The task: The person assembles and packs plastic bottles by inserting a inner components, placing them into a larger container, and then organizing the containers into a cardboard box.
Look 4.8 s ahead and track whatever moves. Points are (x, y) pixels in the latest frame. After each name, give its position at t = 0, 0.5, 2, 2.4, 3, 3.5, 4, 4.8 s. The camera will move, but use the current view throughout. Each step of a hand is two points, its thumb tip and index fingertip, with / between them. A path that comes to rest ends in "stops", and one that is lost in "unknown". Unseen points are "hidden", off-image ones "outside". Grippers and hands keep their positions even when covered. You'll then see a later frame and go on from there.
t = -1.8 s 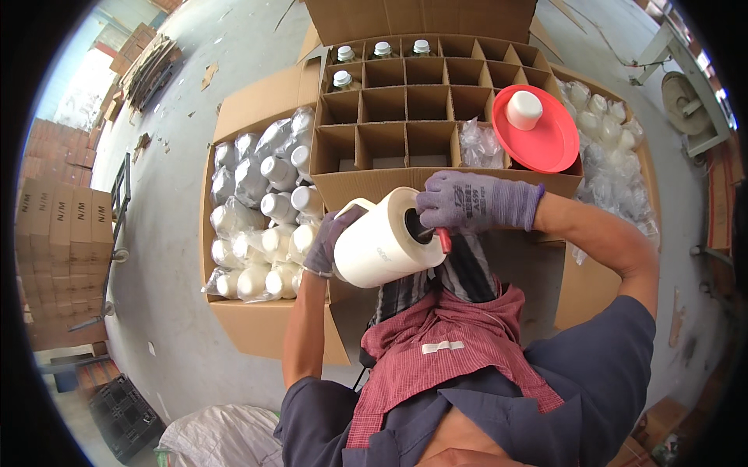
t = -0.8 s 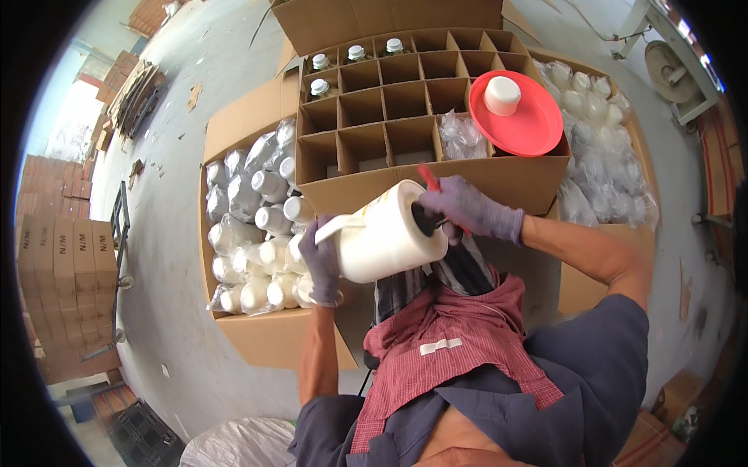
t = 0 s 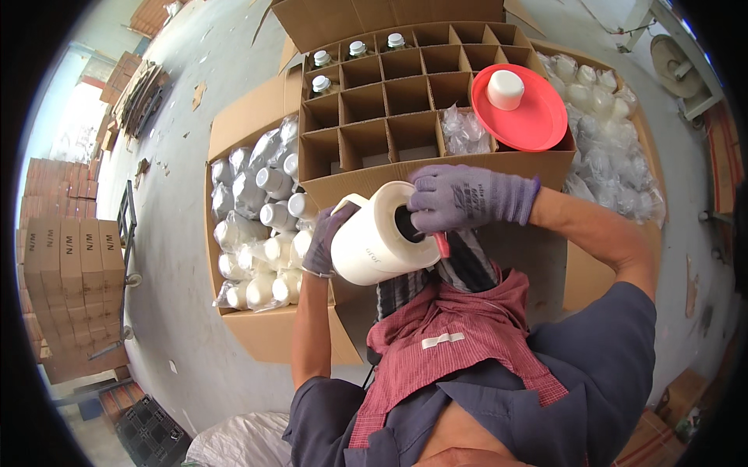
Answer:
cream thermos jug: (376, 237) (353, 222) (435, 284) (440, 289) (450, 280) (443, 292) (427, 271) (407, 252)
cream cup lid: (505, 90) (505, 90) (432, 225) (435, 225) (456, 231) (426, 236) (413, 217) (407, 208)
red two-pronged wrench: (441, 241) (508, 124) (530, 134) stops
left hand: (363, 220)/(364, 210) (360, 261)/(350, 244) (404, 261)/(384, 238) (399, 284)/(400, 262) (449, 308)/(447, 270) (444, 321)/(431, 272) (404, 218)/(401, 197) (407, 202)/(397, 190)
right hand: (436, 220)/(424, 218) (507, 138)/(511, 126) (417, 221)/(402, 201) (447, 210)/(452, 205) (447, 227)/(454, 203) (421, 236)/(424, 211) (598, 126)/(604, 121) (556, 144)/(558, 147)

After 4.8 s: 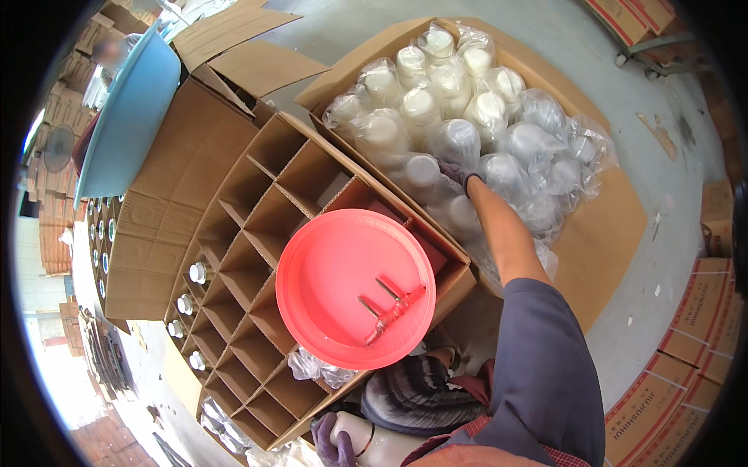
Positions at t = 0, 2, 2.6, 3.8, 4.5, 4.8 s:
cream thermos jug: (380, 446) outside outside outside (273, 441) (275, 447)
cream cup lid: (348, 432) (369, 465) (369, 465) hidden (262, 442) (266, 448)
clear plastic bag: (456, 146) (266, 430) (309, 419) outside (272, 440) (273, 445)
left hand: (343, 434)/(329, 418) (272, 426)/(254, 414) (329, 464)/(336, 453) outside/(404, 464) (289, 442)/(288, 438) (288, 447)/(286, 446)
right hand: (439, 172)/(444, 168) (281, 443)/(256, 407) (372, 389)/(358, 374) outside outside outside

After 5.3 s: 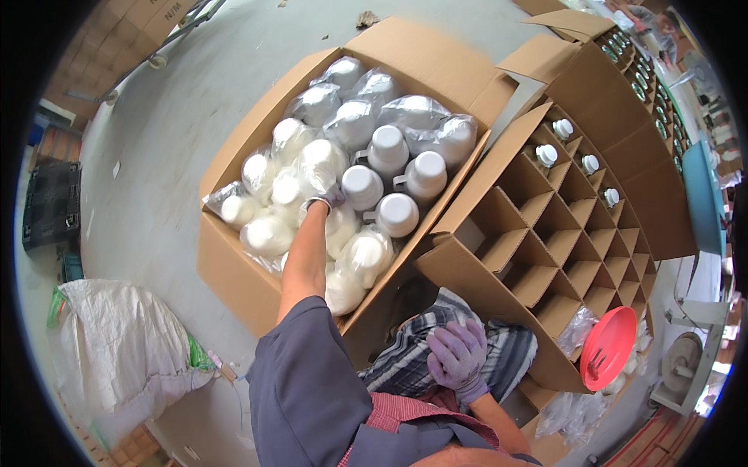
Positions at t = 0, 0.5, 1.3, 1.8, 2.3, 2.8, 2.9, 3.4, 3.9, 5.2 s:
cream thermos jug: (320, 168) (335, 159) stops
cream cup lid: (319, 156) (333, 149) stops
clear plastic bag: (320, 168) (336, 157) stops
white thermos shell: (362, 189) (362, 189) (368, 189) (378, 178) (387, 197) (507, 271) (521, 323) (511, 396) (491, 420) (478, 440)
white cup lid: (358, 182) (358, 182) (358, 182) (395, 166) (420, 216) (557, 331) (605, 336) (618, 370) stops
round white thermos base: hidden hidden hidden hidden hidden hidden hidden (557, 368) (515, 383) (507, 429)
left hand: (340, 192)/(340, 190) (335, 167)/(337, 167) (346, 195)/(341, 188) (363, 192)/(355, 188) (373, 225)/(367, 221) (442, 287)/(440, 283) (451, 328)/(452, 324) (462, 360)/(475, 346) (484, 371)/(498, 340) (456, 416)/(467, 403)
right hand: (432, 352)/(432, 339) (441, 349)/(442, 336) (441, 358)/(441, 345) (445, 352)/(446, 342) (431, 312)/(487, 267) (538, 346)/(562, 347) (590, 345)/(620, 346) (565, 399)/(564, 386) (534, 407)/(531, 380) (508, 426)/(517, 394)

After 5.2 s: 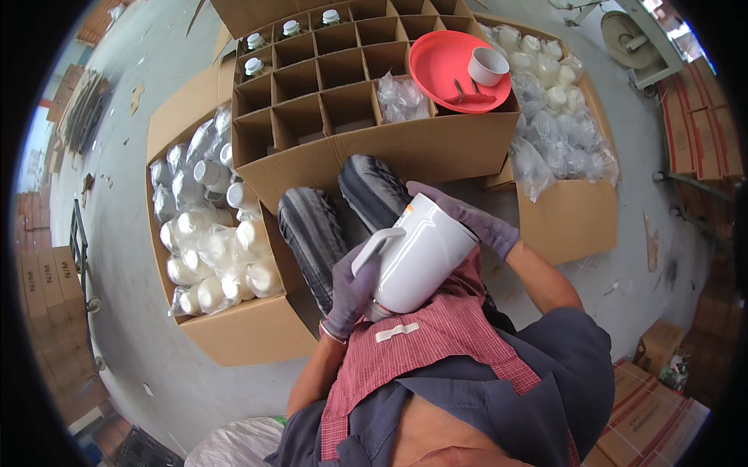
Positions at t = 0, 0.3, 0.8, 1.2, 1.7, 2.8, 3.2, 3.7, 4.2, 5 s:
white thermos shell: (421, 255) (407, 268) (401, 258) (405, 280) (359, 224) (348, 261) (353, 251) (363, 250) (356, 249) (350, 250)
round white thermos base: (446, 218) (431, 230) (417, 218) (409, 245) (389, 188) (313, 264) (344, 208) (350, 212) (337, 201) (337, 123)
left hand: (376, 259)/(380, 241) (374, 255)/(388, 244) (369, 261)/(376, 248) (386, 273)/(394, 265) (315, 247)/(314, 217) (324, 215)/(322, 197) (321, 207)/(323, 188) (301, 216)/(318, 203) (342, 242)/(331, 190) (355, 201)/(359, 165)
right hand: (434, 215)/(413, 188) (415, 249)/(390, 213) (412, 230)/(380, 183) (402, 271)/(362, 226) (385, 151)/(378, 168) (365, 279)/(348, 223) (374, 239)/(377, 215) (380, 231)/(365, 215) (366, 202)/(351, 172) (342, 113)/(348, 109)

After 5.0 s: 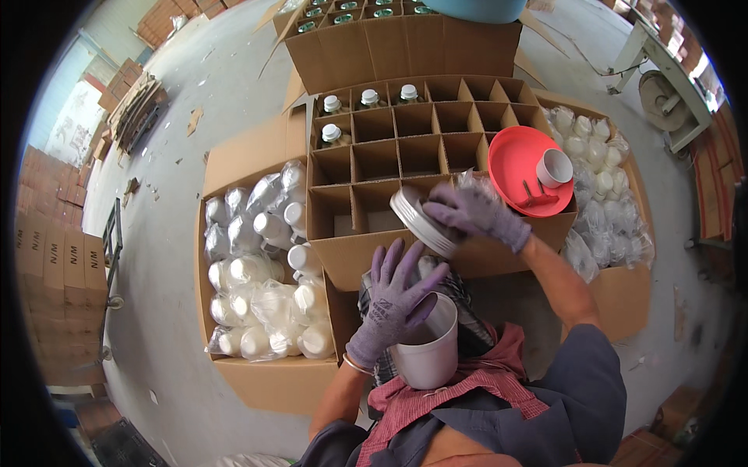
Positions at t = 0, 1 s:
white thermos shell: (425, 344) (422, 312)
round white thermos base: (423, 221) (446, 167)
silver glass vacuum liner: (409, 96) (404, 64)
left hand: (433, 299)/(444, 269) (424, 276)/(426, 248)
right hand: (427, 209)/(428, 201) (421, 54)/(422, 39)

